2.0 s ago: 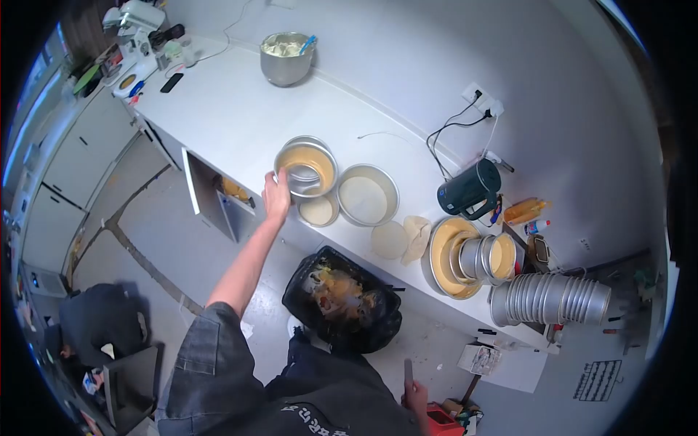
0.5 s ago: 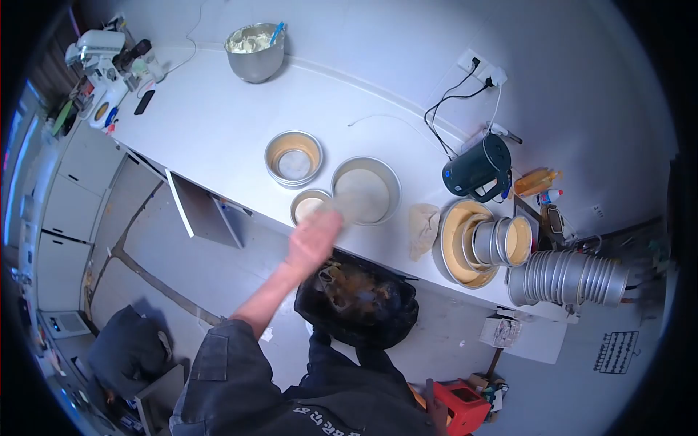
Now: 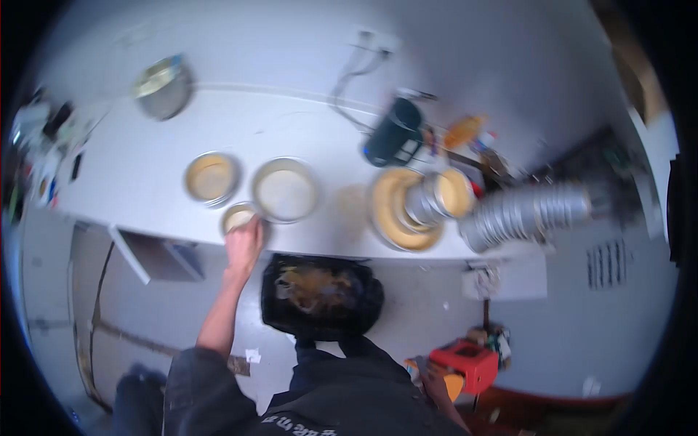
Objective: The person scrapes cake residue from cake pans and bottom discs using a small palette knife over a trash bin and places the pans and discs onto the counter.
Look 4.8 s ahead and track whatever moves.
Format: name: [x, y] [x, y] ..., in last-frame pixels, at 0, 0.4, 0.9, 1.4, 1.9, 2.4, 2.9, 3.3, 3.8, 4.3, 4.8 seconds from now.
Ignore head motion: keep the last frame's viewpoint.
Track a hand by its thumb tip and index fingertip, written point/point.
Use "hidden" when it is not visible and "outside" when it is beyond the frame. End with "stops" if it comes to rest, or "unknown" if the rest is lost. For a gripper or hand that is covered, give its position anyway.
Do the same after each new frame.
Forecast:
small palette knife: [423, 371] [431, 359] [436, 352] [442, 316] [448, 247] [473, 215] [398, 281] [364, 294] [327, 328] [335, 311] [338, 322]
small round metal cake pan: [450, 193] [450, 193] [451, 190] [442, 242] [425, 248] [452, 196] stops
round metal bottom disc: [449, 195] [449, 195] [454, 195] [432, 221] [402, 253] [364, 290] [370, 298] [345, 308] [330, 324] [321, 338] [348, 299]
left hand: [261, 224]/[259, 217] [425, 233]/[437, 224] [448, 209]/[445, 207] [454, 247]/[446, 240] [424, 266]/[419, 255] [354, 308]/[352, 295] [362, 312]/[345, 300] [330, 321]/[331, 307] [316, 337]/[317, 325] [309, 343]/[306, 336] [336, 318]/[337, 309]
right hand: [421, 373]/[421, 380] [425, 365]/[425, 369] [433, 357]/[432, 366] [460, 257]/[447, 261] [449, 266]/[452, 267] [474, 203]/[469, 209] [403, 290]/[397, 306] [374, 306]/[369, 315] [340, 339]/[337, 333] [341, 319]/[342, 326] [351, 335]/[349, 326]

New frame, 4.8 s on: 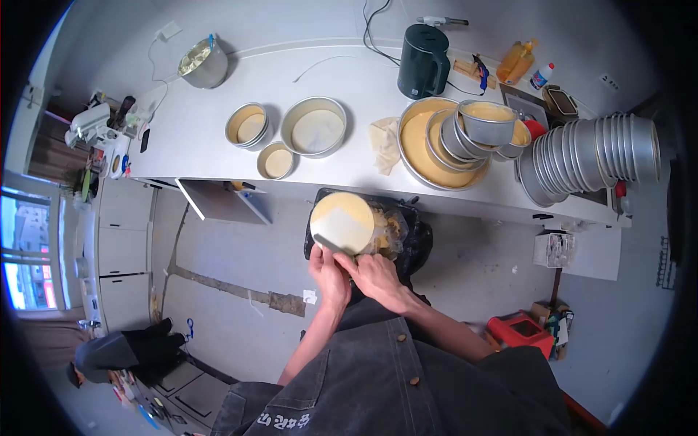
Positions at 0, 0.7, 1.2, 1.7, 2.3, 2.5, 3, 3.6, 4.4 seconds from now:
small palette knife: [333, 249] [346, 244] [343, 244] [360, 236] [465, 272] [476, 287] [490, 281] [397, 205] [373, 243]
small round metal cake pan: [487, 123] [487, 123] [487, 123] [487, 123] [487, 123] [487, 123] [487, 115] [355, 205] [346, 207]
round metal bottom disc: [341, 223] [329, 256] [332, 239] [325, 263] [359, 159] stops
left hand: [326, 242]/[331, 233] [311, 256]/[312, 253] [320, 249]/[317, 241] [315, 267]/[311, 262] [347, 177]/[350, 183] [373, 171]/[379, 184] [478, 124]/[474, 134] [348, 199]/[327, 175] [335, 236]/[306, 193]
right hand: [341, 264]/[349, 257] [347, 243]/[357, 252] [349, 252]/[372, 262] [356, 248]/[363, 248] [466, 270]/[457, 294] [479, 290]/[464, 311] [487, 279]/[484, 293] [414, 223]/[419, 219] [361, 243]/[364, 248]

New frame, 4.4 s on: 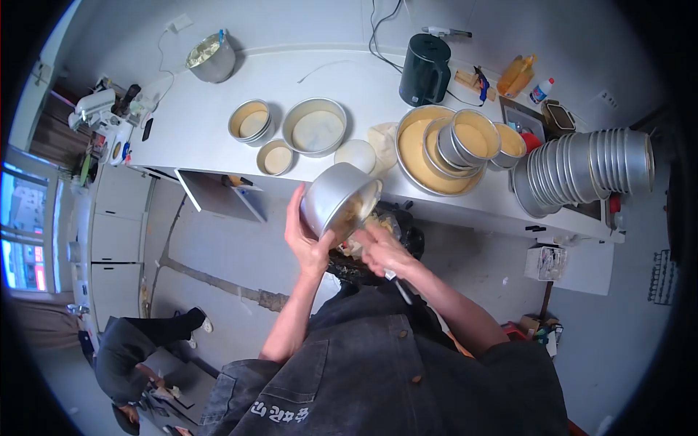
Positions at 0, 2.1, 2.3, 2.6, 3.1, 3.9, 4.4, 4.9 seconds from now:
small palette knife: [365, 240] [366, 213] [349, 253] [367, 217] [338, 246] [349, 237] [360, 212] [346, 237]
left hand: [329, 229]/[303, 185] [341, 223]/[326, 184] [335, 224]/[318, 188] [328, 219]/[298, 181] [331, 221]/[322, 184] [317, 213]/[301, 184] [321, 219]/[297, 182] [324, 207]/[301, 177]
right hand: [353, 239]/[356, 245] [370, 230]/[369, 228] [348, 249]/[344, 254] [364, 220]/[367, 219] [342, 258]/[341, 262] [362, 245]/[360, 248] [364, 226]/[370, 227] [355, 256]/[352, 256]

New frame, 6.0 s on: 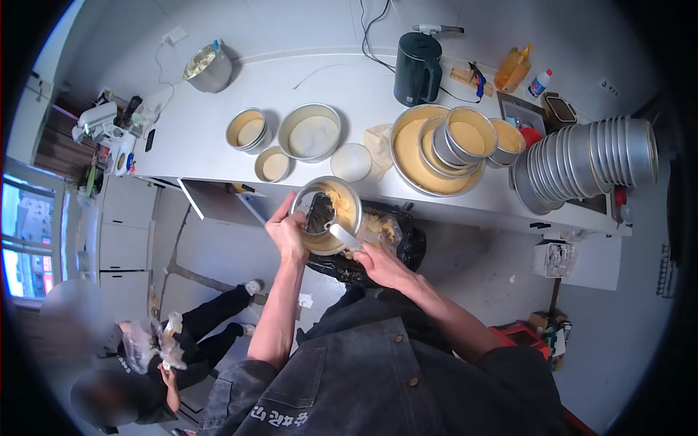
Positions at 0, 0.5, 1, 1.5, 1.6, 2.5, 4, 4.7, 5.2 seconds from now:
small palette knife: [348, 240] [365, 214] [337, 245] [365, 208] [364, 204] [354, 207] [394, 213] [331, 259] [348, 216]
small round metal cake pan: [326, 215] [317, 212] [325, 206] [332, 218] [333, 214] [325, 201] [324, 220] [308, 204] [314, 214]
left hand: [302, 219]/[295, 192] [290, 218]/[284, 192] [306, 220]/[291, 188] [307, 220]/[295, 185] [314, 215]/[308, 184] [309, 216]/[290, 185] [325, 243]/[306, 211] [305, 236]/[276, 196] [310, 238]/[300, 200]
right hand: [360, 252]/[363, 249] [366, 231]/[368, 230] [353, 257]/[348, 258] [367, 219]/[376, 215] [372, 221]/[380, 217] [363, 229]/[361, 222] [394, 222]/[398, 227] [321, 255]/[315, 260] [345, 228]/[352, 222]

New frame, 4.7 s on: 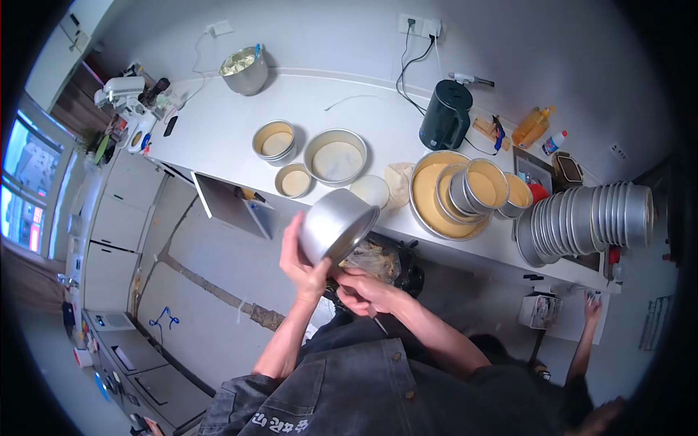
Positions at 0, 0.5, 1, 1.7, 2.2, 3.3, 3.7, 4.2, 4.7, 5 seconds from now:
small palette knife: [347, 282] [366, 244] [336, 268] [390, 261] [346, 236] [323, 279] [382, 287] [409, 297] [410, 347] [416, 345]
small round metal cake pan: [339, 228] [344, 237] [322, 230] [323, 261] [315, 225] [339, 233] [332, 275] [279, 166] [273, 136] [273, 138]
left hand: [331, 257]/[310, 215] [332, 260]/[331, 222] [303, 236]/[284, 205] [306, 284]/[325, 280] [291, 246]/[283, 202] [312, 252]/[306, 214] [321, 294]/[347, 291] [266, 169]/[257, 161] [256, 137]/[257, 144] [279, 158]/[277, 156]
right hand: [338, 277]/[331, 280] [362, 255]/[369, 251] [341, 281]/[339, 293] [376, 272]/[377, 271] [343, 247]/[349, 249] [323, 275]/[318, 292] [380, 295]/[384, 306] [406, 303]/[406, 316] [407, 347]/[404, 356] [411, 353]/[409, 357]

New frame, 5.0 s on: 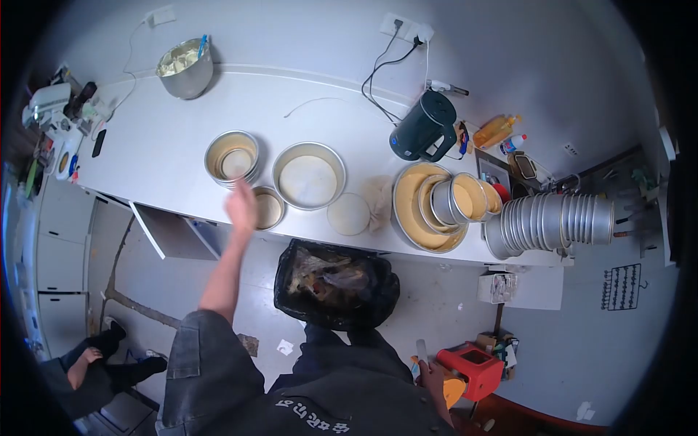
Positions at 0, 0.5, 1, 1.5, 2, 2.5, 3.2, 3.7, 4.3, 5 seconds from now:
small palette knife: [423, 354] [428, 363] [426, 356] [431, 360] [440, 359] [457, 331] [412, 292] [493, 229] [407, 279] [351, 317]
round metal bottom disc: [349, 214] [349, 216] [316, 209] [236, 161] stops
small round metal cake pan: [466, 197] [466, 197] [466, 197] [466, 197] [468, 200] [447, 201] [401, 288] [473, 212] [467, 224] [467, 224]
round metal bottom disc: [464, 199] [464, 199] [464, 199] [464, 199] [463, 201] [439, 202] [392, 254] [344, 300] [365, 294] [333, 314]
left hand: [248, 188]/[243, 183] [358, 248]/[351, 216] [301, 234]/[307, 217] [271, 205]/[270, 193] [463, 232]/[471, 222] [457, 225]/[451, 226] [387, 298]/[393, 287] [350, 318]/[353, 306] [364, 330]/[351, 299] [333, 328]/[335, 317]
right hand: [421, 363]/[418, 366] [427, 369]/[425, 370] [426, 363]/[427, 369] [430, 365]/[426, 374] [434, 364]/[431, 368] [454, 341]/[451, 346] [415, 312]/[416, 308] [486, 223]/[479, 230] [397, 290]/[389, 283] [357, 333]/[368, 338]

